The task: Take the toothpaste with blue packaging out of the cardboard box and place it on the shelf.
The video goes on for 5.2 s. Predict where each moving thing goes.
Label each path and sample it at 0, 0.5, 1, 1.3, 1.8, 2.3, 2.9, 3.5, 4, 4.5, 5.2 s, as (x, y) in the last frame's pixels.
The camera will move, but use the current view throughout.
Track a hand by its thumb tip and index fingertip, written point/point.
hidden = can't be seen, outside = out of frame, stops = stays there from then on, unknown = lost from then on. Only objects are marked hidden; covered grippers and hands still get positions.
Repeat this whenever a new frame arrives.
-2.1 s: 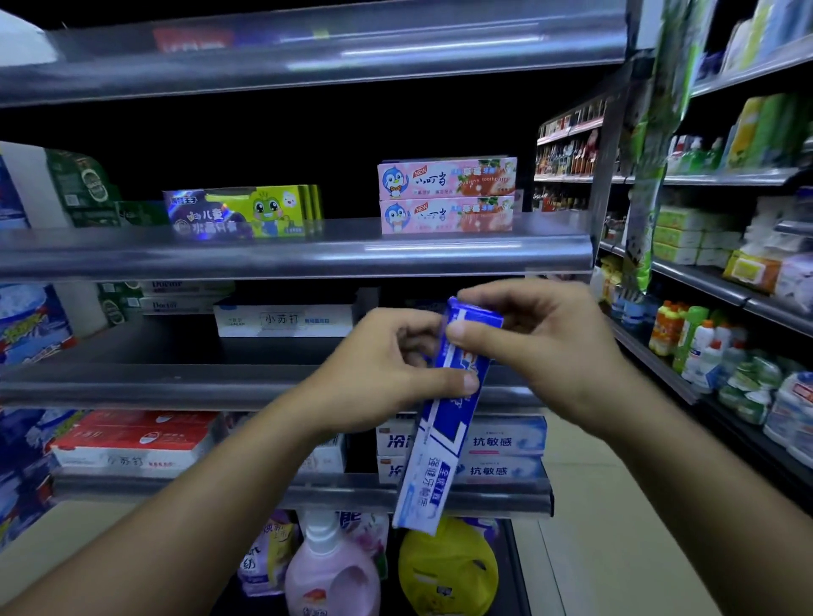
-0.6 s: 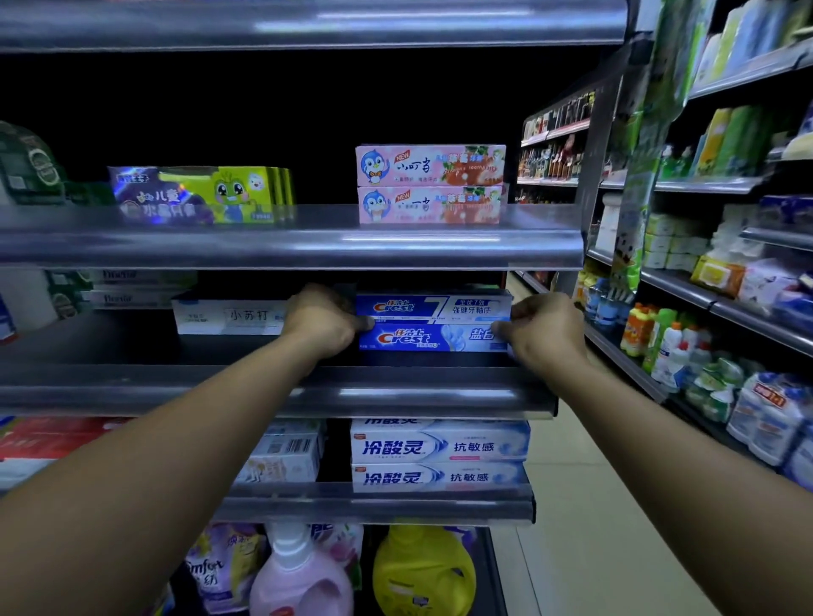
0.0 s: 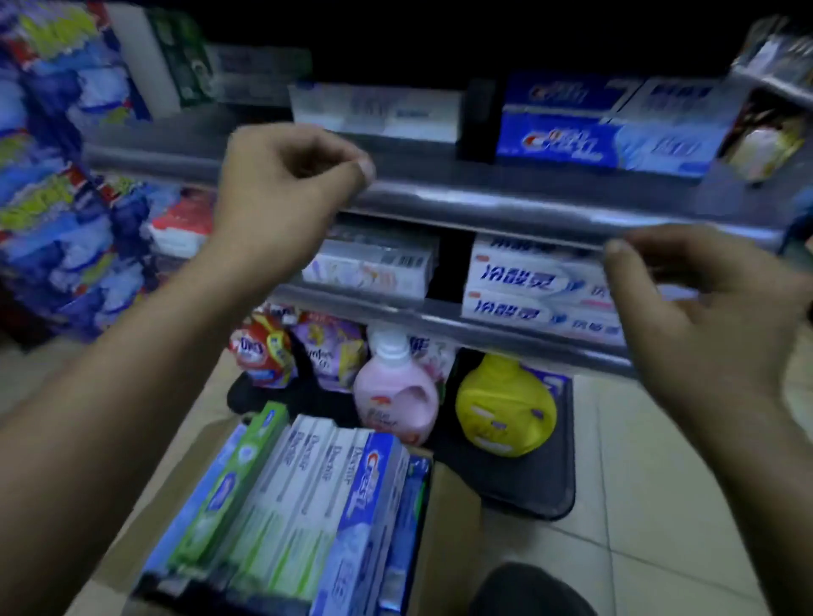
light blue Crest toothpaste box: (358, 523) (350, 516) (325, 447) (314, 418) (316, 388) (317, 281) (425, 167) (518, 125) (511, 135) (510, 173) (626, 76)
blue and white Crest 7 toothpaste box: hidden hidden (362, 533) (366, 530) (405, 489) (501, 358) (595, 209) (625, 135) (604, 164) (612, 151) (612, 151)
left hand: (371, 166)/(371, 174) (386, 527)/(336, 511) (346, 443)/(316, 463) (329, 407)/(304, 422) (347, 391)/(323, 385) (385, 312)/(375, 295) (471, 230)/(453, 208) (552, 159)/(522, 148) (539, 163)/(521, 158) (508, 109)/(527, 161) (543, 88)/(523, 75)
right hand: (625, 236)/(616, 241) (415, 450)/(408, 448) (424, 487)/(413, 476) (351, 569)/(388, 613) (416, 540)/(425, 542) (566, 404)/(560, 384) (691, 250)/(730, 205) (705, 127)/(758, 88) (700, 152)/(717, 127) (569, 177)/(564, 210) (726, 132)/(793, 70)

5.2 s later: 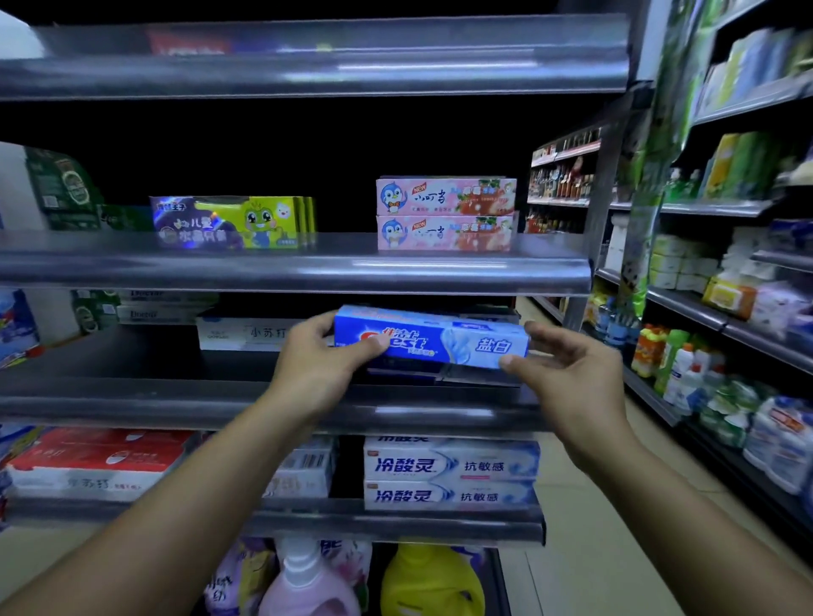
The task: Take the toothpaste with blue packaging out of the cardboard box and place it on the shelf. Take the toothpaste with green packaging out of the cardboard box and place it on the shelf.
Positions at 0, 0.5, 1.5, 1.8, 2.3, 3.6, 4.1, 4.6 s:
light blue Crest toothpaste box: (432, 339) (440, 337) (443, 322) stops
green and blue Crest toothpaste box: hidden hidden outside outside outside outside outside (311, 490)
green and blue Crest toothpaste box: hidden hidden hidden hidden outside outside outside (142, 570)
left hand: (387, 341)/(374, 329) (395, 341)/(371, 338) (258, 500)/(252, 497) outside outside outside outside (197, 507)/(236, 462)
right hand: (501, 361)/(523, 325) (502, 346)/(519, 327) (452, 425)/(451, 411) (280, 615)/(288, 594) outside outside outside (391, 483)/(428, 451)

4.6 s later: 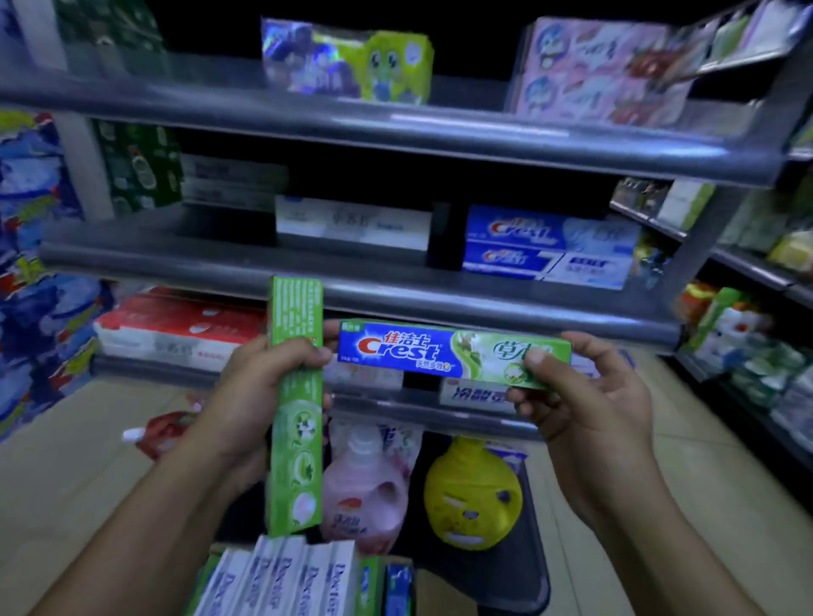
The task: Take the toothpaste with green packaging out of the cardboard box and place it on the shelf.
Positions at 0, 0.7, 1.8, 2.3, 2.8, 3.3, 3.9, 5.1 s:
green and blue Crest toothpaste box: (453, 354) (573, 256) (555, 271) stops
green and blue Crest toothpaste box: (295, 404) (471, 285) (546, 271) (598, 248) (566, 241) (560, 235) hidden hidden
left hand: (325, 362)/(348, 331) (513, 251)/(484, 245) (455, 211)/(479, 234) (501, 233)/(502, 222) (494, 230)/(463, 226) (489, 248)/(465, 240) (376, 479)/(368, 459) (368, 548)/(369, 566)
right hand: (534, 360)/(561, 338) (635, 253)/(644, 239) (605, 320)/(626, 284) (674, 269)/(699, 240) (634, 246)/(658, 225) (617, 255)/(643, 235) (475, 474)/(477, 449) outside/(422, 611)

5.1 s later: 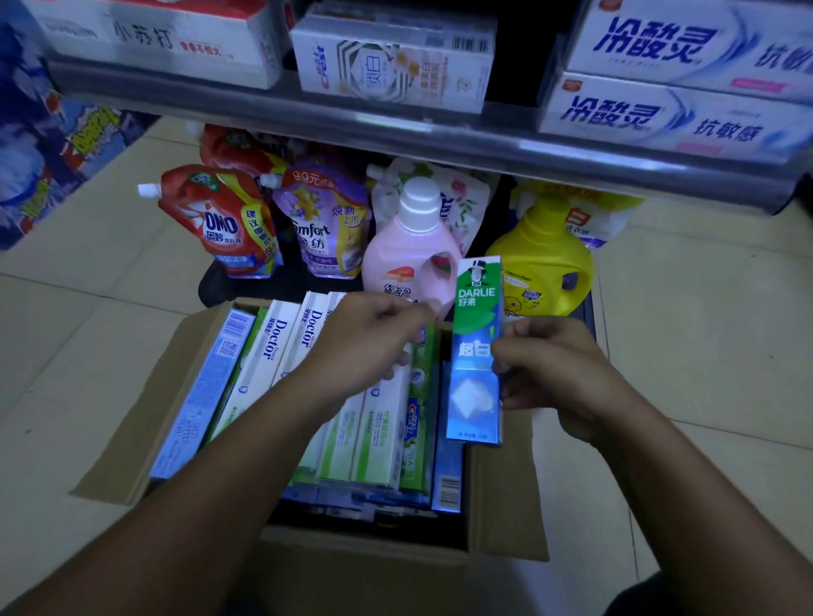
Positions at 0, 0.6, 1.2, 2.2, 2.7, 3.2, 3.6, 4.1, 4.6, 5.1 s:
green and blue Crest toothpaste box: (419, 413) (419, 413) (448, 404) (539, 230) outside outside outside outside outside hidden
green and blue Darlie toothpaste box: (475, 349) (374, 284) (340, 281) (311, 188) outside outside outside outside hidden hidden
left hand: (433, 301)/(431, 321) (369, 285)/(373, 287) (345, 279)/(346, 284) (389, 192)/(383, 182) outside outside outside outside unknown
right hand: (489, 368)/(490, 364) (435, 387)/(447, 397) (445, 407)/(441, 416) (701, 197)/(574, 232) outside outside outside outside unknown

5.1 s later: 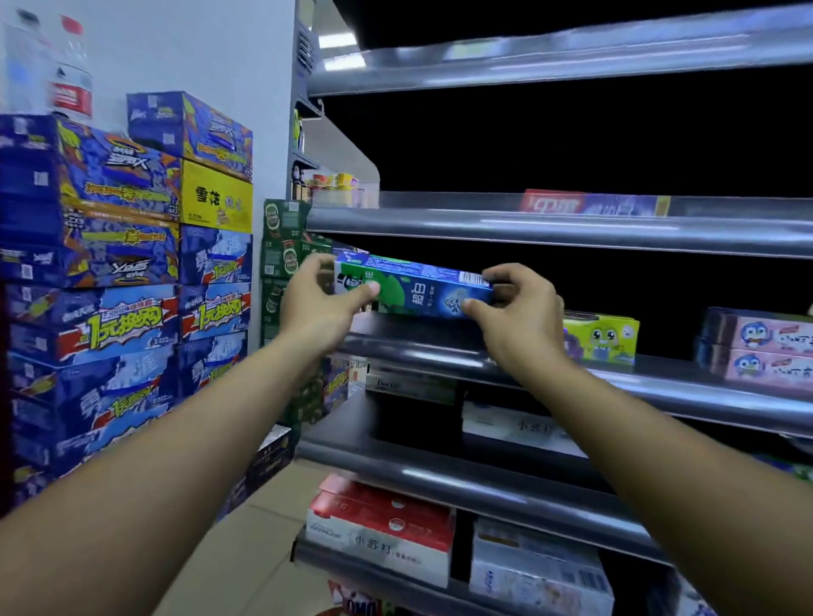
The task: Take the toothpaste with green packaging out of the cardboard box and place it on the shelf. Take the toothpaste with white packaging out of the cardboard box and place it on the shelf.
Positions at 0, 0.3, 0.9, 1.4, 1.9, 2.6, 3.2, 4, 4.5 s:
green and blue Darlie toothpaste box: (413, 287) (396, 301) (386, 319) stops
left hand: (375, 280)/(343, 266) (359, 293)/(335, 293) (321, 371)/(319, 356) outside outside outside outside outside outside
right hand: (464, 300)/(480, 279) (448, 302)/(448, 284) (447, 347)/(447, 312) outside outside outside outside outside outside

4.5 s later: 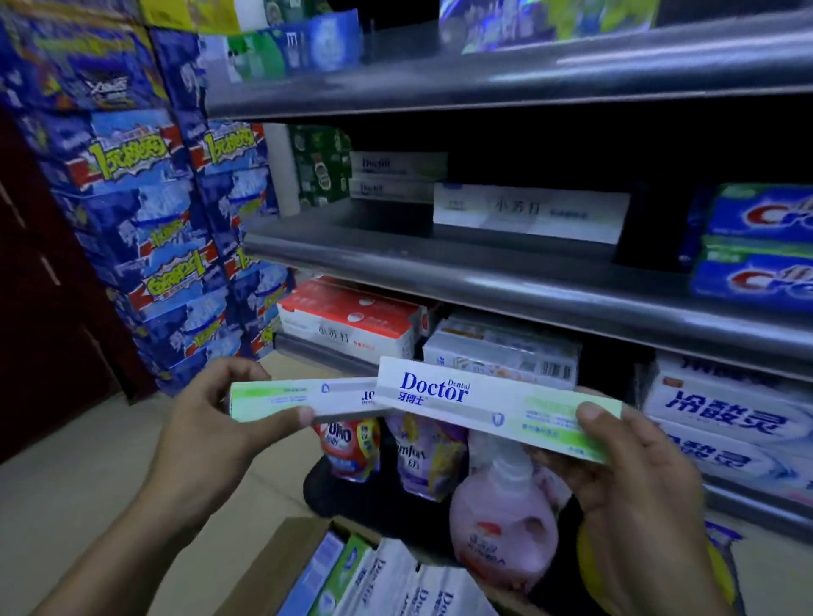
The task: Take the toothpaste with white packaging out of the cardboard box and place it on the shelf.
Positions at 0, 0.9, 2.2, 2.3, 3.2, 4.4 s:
white Doctor toothpaste box: (498, 408) (259, 149) (130, 145) stops
white Doctor toothpaste box: (318, 399) (168, 239) (217, 200) (223, 189) (158, 99) (267, 159)
left hand: (314, 424)/(269, 389) (206, 171)/(241, 161) (197, 183)/(228, 186) (189, 185)/(218, 184) (147, 170)/(206, 175) (237, 164)/(247, 153)
right hand: (575, 411)/(567, 396) (344, 154)/(351, 138) (253, 199)/(270, 190) (276, 176)/(296, 194) (147, 43)/(238, 42) (335, 187)/(344, 164)

